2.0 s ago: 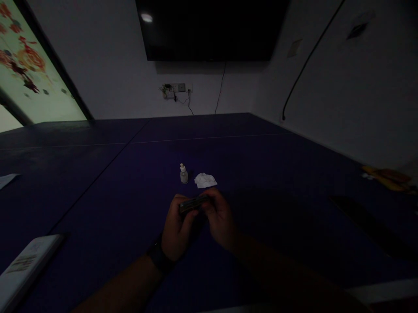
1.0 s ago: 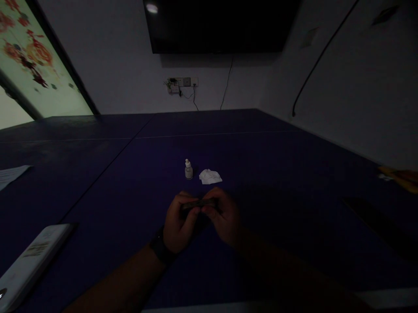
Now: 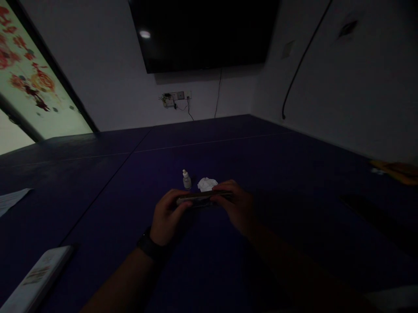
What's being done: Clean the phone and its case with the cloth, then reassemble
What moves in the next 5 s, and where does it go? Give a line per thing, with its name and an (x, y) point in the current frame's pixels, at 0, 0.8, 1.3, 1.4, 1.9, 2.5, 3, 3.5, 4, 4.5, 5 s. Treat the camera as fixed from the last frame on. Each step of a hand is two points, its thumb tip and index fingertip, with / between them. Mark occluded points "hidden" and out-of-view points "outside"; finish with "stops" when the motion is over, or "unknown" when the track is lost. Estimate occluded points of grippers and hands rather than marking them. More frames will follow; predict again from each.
smartphone in patterned case: (203, 199) (203, 200) (201, 205) (200, 208) (191, 201) (198, 216) (199, 223) stops
left hand: (191, 202)/(191, 196) (202, 206)/(202, 203) (200, 210)/(202, 207) (200, 209)/(202, 208) (178, 196)/(180, 198) (190, 193)/(190, 197) (193, 206)/(191, 215) (190, 208)/(193, 215) (184, 201)/(188, 206) (180, 201)/(180, 189) (181, 199)/(179, 188)
right hand: (210, 196)/(213, 187) (209, 196)/(207, 197) (203, 205)/(201, 204) (203, 204)/(203, 206) (210, 193)/(206, 191) (204, 193)/(203, 198) (204, 200)/(205, 208) (203, 205)/(203, 210) (208, 195)/(207, 201) (223, 188)/(225, 178) (220, 189)/(225, 179)

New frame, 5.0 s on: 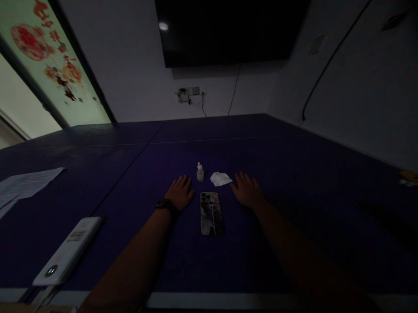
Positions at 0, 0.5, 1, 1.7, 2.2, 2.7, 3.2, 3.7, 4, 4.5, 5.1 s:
right hand: (231, 184)/(236, 176) (231, 183)/(235, 174) (230, 182)/(235, 174) (230, 182)/(235, 173) (230, 181)/(234, 173) (229, 181)/(234, 173) (230, 183)/(235, 174) (233, 187)/(234, 178) (234, 187)/(233, 190) (215, 202)/(216, 194) (211, 213)/(215, 189)

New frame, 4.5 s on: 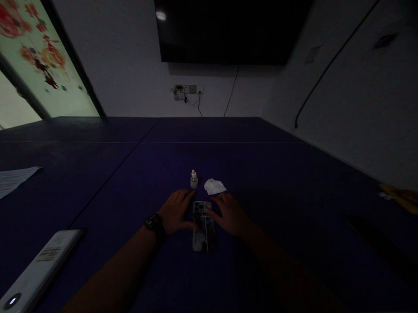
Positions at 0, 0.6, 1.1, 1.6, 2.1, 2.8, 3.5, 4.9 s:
smartphone in patterned case: (203, 226) (203, 226) (200, 226) (200, 225) (213, 207) (206, 210) (204, 207) (206, 206)
left hand: (200, 232)/(197, 194) (192, 249)/(199, 199) (190, 236)/(197, 199) (178, 187)/(189, 193) (192, 193)/(209, 195) (191, 193)/(210, 194) (191, 193)/(210, 195) (194, 199)/(204, 189)
right hand: (208, 211)/(210, 202) (204, 224)/(208, 197) (190, 224)/(203, 202) (192, 226)/(196, 202) (217, 193)/(203, 191) (215, 189)/(203, 193) (210, 194)/(207, 202) (218, 194)/(209, 190)

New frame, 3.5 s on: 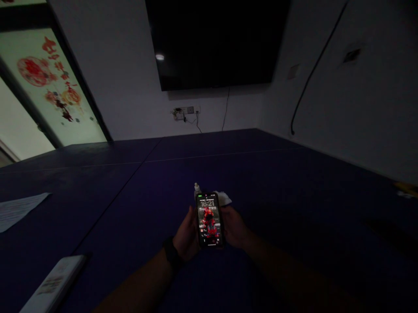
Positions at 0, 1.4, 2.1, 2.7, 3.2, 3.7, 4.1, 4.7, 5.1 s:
smartphone in patterned case: (209, 220) (211, 218) (207, 219) (203, 235) (204, 233) (206, 239) (205, 240) (207, 245) (207, 245)
left hand: (195, 206)/(214, 208) (198, 212)/(208, 202) (200, 220)/(205, 216) (206, 232)/(205, 239) (205, 231)/(205, 234) (210, 239)/(205, 244) (211, 240)/(204, 245) (214, 247)/(211, 243) (210, 248)/(211, 243)
right hand: (215, 207)/(212, 216) (222, 205)/(213, 202) (216, 219)/(208, 216) (215, 229)/(209, 235) (215, 233)/(207, 232) (216, 238)/(209, 241) (216, 239)/(209, 243) (215, 247)/(210, 248) (215, 248)/(208, 247)

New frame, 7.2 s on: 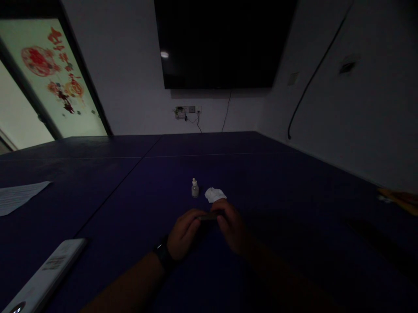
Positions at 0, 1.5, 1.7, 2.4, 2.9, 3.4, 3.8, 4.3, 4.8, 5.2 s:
smartphone in patterned case: (208, 218) (207, 224) (206, 225) (209, 222) (211, 225) (212, 228) (204, 239) (203, 250) (214, 247) (207, 238)
left hand: (201, 221)/(210, 218) (200, 227)/(211, 226) (201, 230)/(212, 227) (198, 227)/(211, 223) (201, 230)/(215, 225) (202, 238)/(216, 225) (194, 241)/(207, 221) (202, 229)/(210, 211) (209, 214)/(212, 207) (207, 216)/(208, 207)
right hand: (218, 216)/(212, 212) (209, 228)/(209, 224) (210, 224)/(210, 225) (220, 220)/(208, 221) (219, 218)/(210, 223) (217, 212)/(210, 221) (203, 235)/(201, 223) (197, 247)/(200, 230) (206, 211)/(208, 213) (207, 266)/(208, 239)

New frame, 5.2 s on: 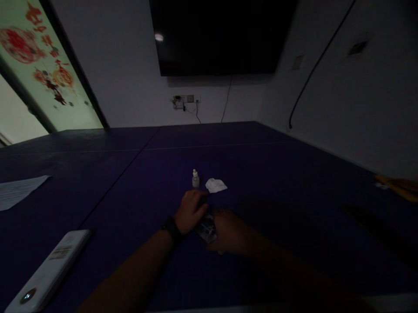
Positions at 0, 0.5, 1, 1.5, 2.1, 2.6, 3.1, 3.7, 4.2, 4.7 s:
smartphone in patterned case: (208, 227) (206, 212) (206, 208) (206, 193) (208, 202) (206, 204) (207, 203) (206, 201) stops
left hand: (208, 206)/(209, 198) (208, 212)/(206, 204) (207, 209)/(207, 205) (198, 198)/(193, 199) (203, 208)/(201, 199) (198, 208)/(203, 202) (198, 206)/(203, 202) (198, 202)/(201, 199) (201, 198)/(204, 196) (201, 196)/(199, 193)
right hand: (208, 252)/(209, 227) (212, 215)/(211, 206) (216, 208)/(215, 205) (220, 188)/(228, 186) (214, 202)/(218, 197) (208, 211)/(215, 205) (202, 209)/(213, 205) (202, 205)/(213, 203) (204, 201)/(214, 200) (208, 200)/(207, 191)

